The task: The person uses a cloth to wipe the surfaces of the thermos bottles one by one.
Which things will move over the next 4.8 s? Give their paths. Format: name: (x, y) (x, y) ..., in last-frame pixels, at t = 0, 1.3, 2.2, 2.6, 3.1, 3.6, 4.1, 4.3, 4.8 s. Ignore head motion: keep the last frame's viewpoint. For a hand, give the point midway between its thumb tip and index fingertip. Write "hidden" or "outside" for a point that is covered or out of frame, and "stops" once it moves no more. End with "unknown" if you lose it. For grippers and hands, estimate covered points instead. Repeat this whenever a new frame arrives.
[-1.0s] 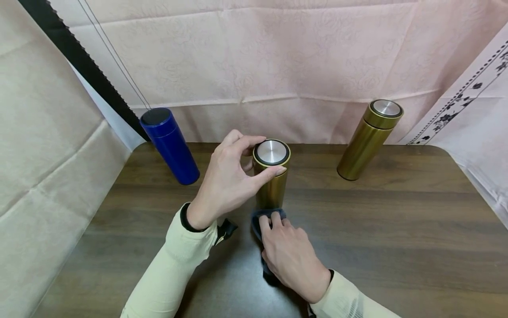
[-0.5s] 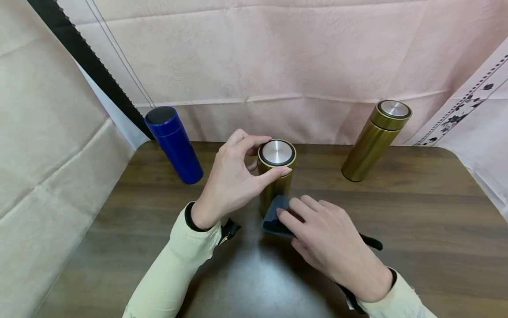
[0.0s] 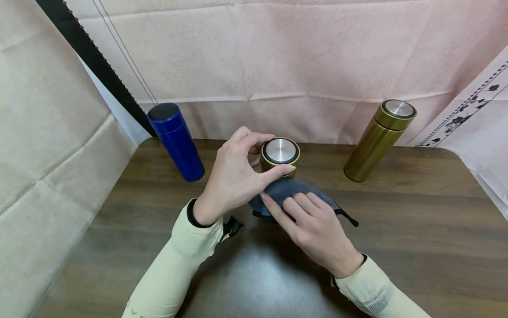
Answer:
dark gray cloth: (292, 195) (300, 209) (298, 207) (274, 242) (329, 204) (305, 187) (303, 183) (300, 185) (295, 201)
right hand: (269, 201) (248, 213) (254, 218) (268, 236) (318, 187) (298, 174) (290, 164) (284, 171) (288, 189)

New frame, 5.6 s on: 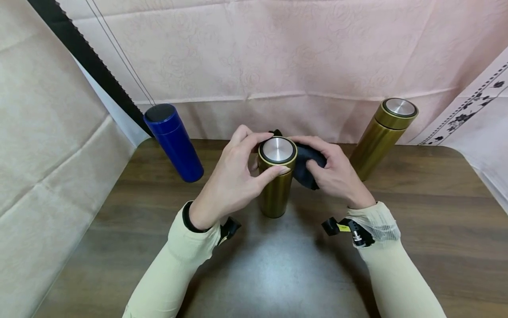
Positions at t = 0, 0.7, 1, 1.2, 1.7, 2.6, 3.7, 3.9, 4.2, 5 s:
dark gray cloth: (306, 166) (294, 196) (300, 192) (308, 184) (306, 185) (302, 211) (293, 219) (293, 225) (301, 213) (308, 181)
right hand: (295, 151) (284, 183) (287, 176) (295, 167) (290, 162) (287, 179) (280, 194) (278, 198) (287, 185) (295, 158)

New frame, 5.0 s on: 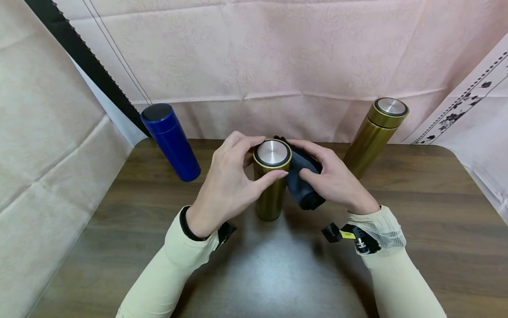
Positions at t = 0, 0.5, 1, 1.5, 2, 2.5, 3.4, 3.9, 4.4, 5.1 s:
gold thermos bottle: (271, 180) (266, 178) (262, 179) (263, 178) (261, 177) (260, 178) (262, 178) (262, 177) (262, 182) (264, 182)
dark gray cloth: (302, 178) (290, 197) (293, 196) (298, 173) (288, 188) (287, 202) (295, 170) (288, 187) (286, 205) (301, 169)
left hand: (274, 159) (266, 156) (264, 155) (267, 157) (266, 158) (264, 158) (266, 157) stops
right hand: (290, 156) (273, 176) (278, 174) (290, 155) (273, 166) (271, 180) (288, 153) (272, 167) (269, 188) (294, 152)

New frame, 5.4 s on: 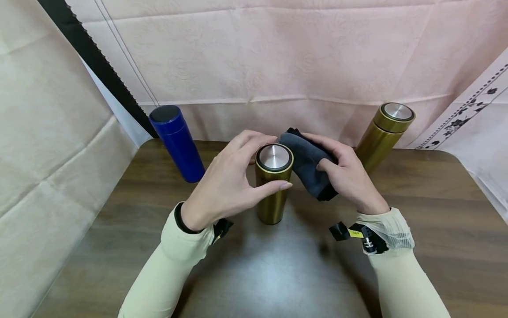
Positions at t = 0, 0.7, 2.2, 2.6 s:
dark gray cloth: (308, 165) (299, 191) (318, 177) (327, 171)
left hand: (282, 163) (279, 165) (284, 162) (268, 167)
right hand: (308, 150) (282, 172) (316, 158) (315, 150)

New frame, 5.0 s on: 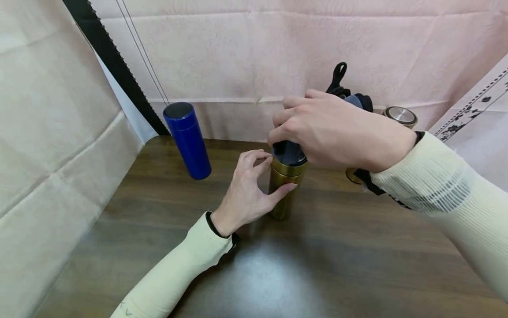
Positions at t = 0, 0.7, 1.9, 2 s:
dark gray cloth: (292, 152) (304, 157) (289, 152) (288, 148)
right hand: (286, 143) (305, 149) (286, 143) (285, 138)

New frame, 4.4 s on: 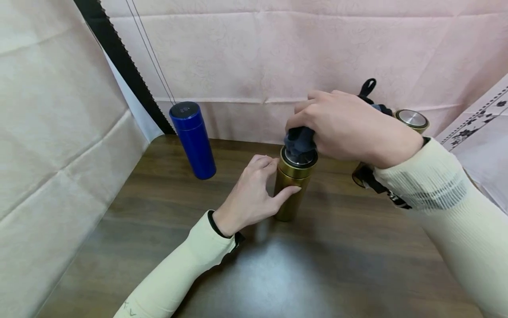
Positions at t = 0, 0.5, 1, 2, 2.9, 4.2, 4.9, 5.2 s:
gold thermos bottle: (292, 184) (291, 182) (292, 182) (291, 179) (235, 127) (220, 119) stops
dark gray cloth: (301, 143) (334, 154) (347, 164) (346, 171) (332, 179) (307, 197) (314, 190) (307, 197)
left hand: (292, 180) (293, 179) (292, 177) (288, 180) (234, 129) (210, 120) stops
right hand: (302, 136) (330, 148) (341, 132) (336, 145) (322, 166) (293, 177) (299, 166) (289, 175)

